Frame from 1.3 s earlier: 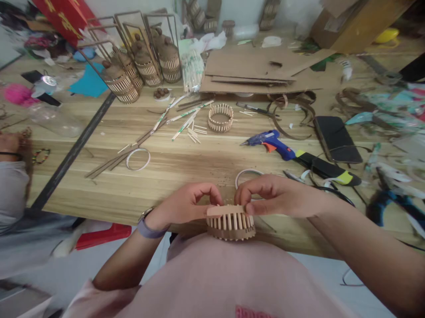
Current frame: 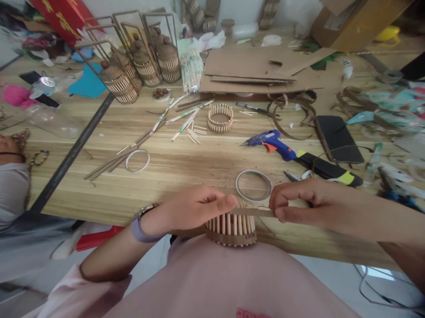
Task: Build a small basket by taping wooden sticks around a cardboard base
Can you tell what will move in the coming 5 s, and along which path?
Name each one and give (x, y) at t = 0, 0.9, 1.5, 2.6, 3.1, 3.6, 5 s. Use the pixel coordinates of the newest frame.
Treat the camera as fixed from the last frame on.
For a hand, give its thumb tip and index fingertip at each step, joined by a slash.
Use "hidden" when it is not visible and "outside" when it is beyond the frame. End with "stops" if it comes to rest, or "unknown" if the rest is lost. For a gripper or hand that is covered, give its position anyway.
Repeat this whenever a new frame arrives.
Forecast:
round stick basket with cardboard base: (231, 224) (240, 227) (224, 182) (221, 183) (218, 182) stops
narrow cardboard strip: (252, 212) (252, 224) (238, 192) (234, 196) (235, 198) (237, 192) (232, 194)
left hand: (239, 200)/(213, 221) (247, 229)/(230, 243) (216, 190)/(217, 195) (232, 198)/(227, 205) (222, 200)/(217, 204) (233, 197)/(225, 199) (231, 195)/(225, 199)
right hand: (270, 215)/(284, 225) (259, 209)/(265, 218) (246, 187)/(245, 193) (242, 193)/(239, 196) (252, 192)/(251, 197) (249, 183)/(251, 191) (238, 191)/(236, 193)

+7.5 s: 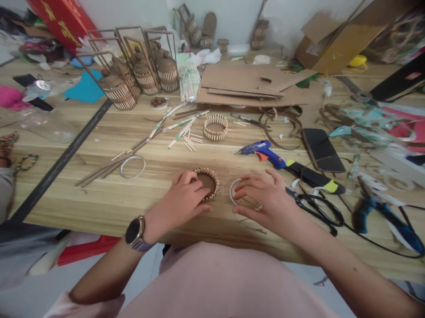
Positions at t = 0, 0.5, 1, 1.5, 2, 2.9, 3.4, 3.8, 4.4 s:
round stick basket with cardboard base: (205, 185) (206, 185) (205, 182) (206, 182) (205, 182) (206, 184) (207, 177) stops
left hand: (211, 207)/(207, 197) (218, 199)/(210, 201) (204, 197)/(203, 196) (218, 193)/(212, 200) (216, 199)/(209, 200) (209, 201)/(205, 202) (212, 195)/(208, 192) (210, 189)/(209, 193) (205, 190)/(208, 188)
right hand: (234, 202)/(237, 203) (228, 182)/(230, 186) (225, 191)/(223, 195) (231, 184)/(230, 175) (234, 185)/(232, 190) (221, 180)/(214, 169) (215, 186)/(214, 186) (217, 186)/(215, 188) (218, 185)/(218, 189)

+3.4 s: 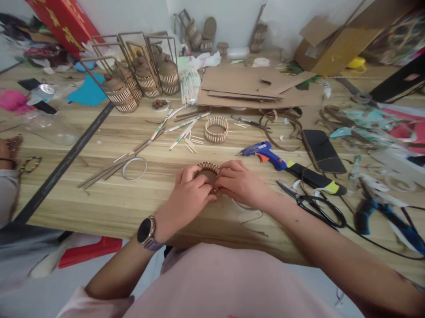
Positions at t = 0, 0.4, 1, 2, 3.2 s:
left hand: (213, 196)/(209, 193) (211, 191)/(210, 194) (206, 191)/(209, 189) (200, 182)/(203, 189) (212, 195)/(215, 186)
right hand: (216, 187)/(215, 188) (218, 187)/(216, 189) (219, 186)/(219, 190) (221, 195)/(219, 191) (229, 186)/(215, 185)

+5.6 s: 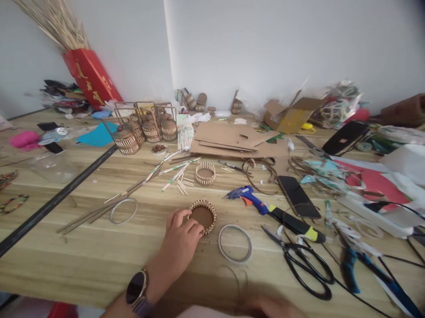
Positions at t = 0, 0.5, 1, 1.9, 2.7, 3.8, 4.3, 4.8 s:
round stick basket with cardboard base: (202, 217) (202, 216) (201, 210) (201, 209) (201, 209) (200, 213) (175, 203) (159, 204)
round stick basket with cardboard base: (205, 173) (205, 173) (205, 173) (206, 173) (189, 179) (200, 199) (175, 192) (157, 193)
thin curled cardboard scrap: (237, 278) (250, 271) hidden hidden hidden hidden hidden hidden
left hand: (197, 231)/(202, 233) (199, 229)/(203, 230) (203, 223)/(201, 219) (208, 184)/(208, 183) (190, 194)/(191, 194) (194, 228)/(189, 197) (173, 214)/(170, 191) (151, 215)/(145, 195)

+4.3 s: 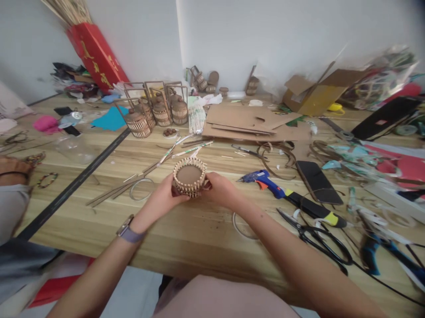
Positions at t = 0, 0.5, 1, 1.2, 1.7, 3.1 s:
round stick basket with cardboard base: (190, 185) (175, 185) stops
round stick basket with cardboard base: (189, 174) (171, 175) stops
roll of white tape: (247, 223) (247, 223) (259, 215) (331, 205) (376, 218) (384, 212)
left hand: (188, 195)/(184, 174) (168, 194)/(160, 177) (231, 219)/(236, 209) (249, 222)/(249, 219) (241, 225)/(243, 226) (251, 243)/(243, 245)
right hand: (200, 192)/(198, 186) (208, 201)/(202, 186) (264, 231)/(257, 232) (335, 223)/(326, 221) (386, 231)/(377, 232) (288, 188)/(293, 190)

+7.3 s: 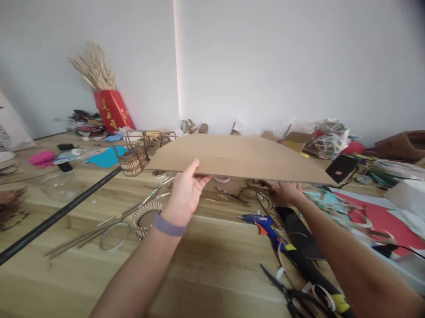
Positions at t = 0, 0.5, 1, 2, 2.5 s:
large cardboard sheet: (236, 159) (251, 207) (261, 226) (214, 234) (208, 238)
left hand: (198, 160)/(198, 154) (212, 218)/(214, 219) (214, 253)/(219, 256) outside unknown

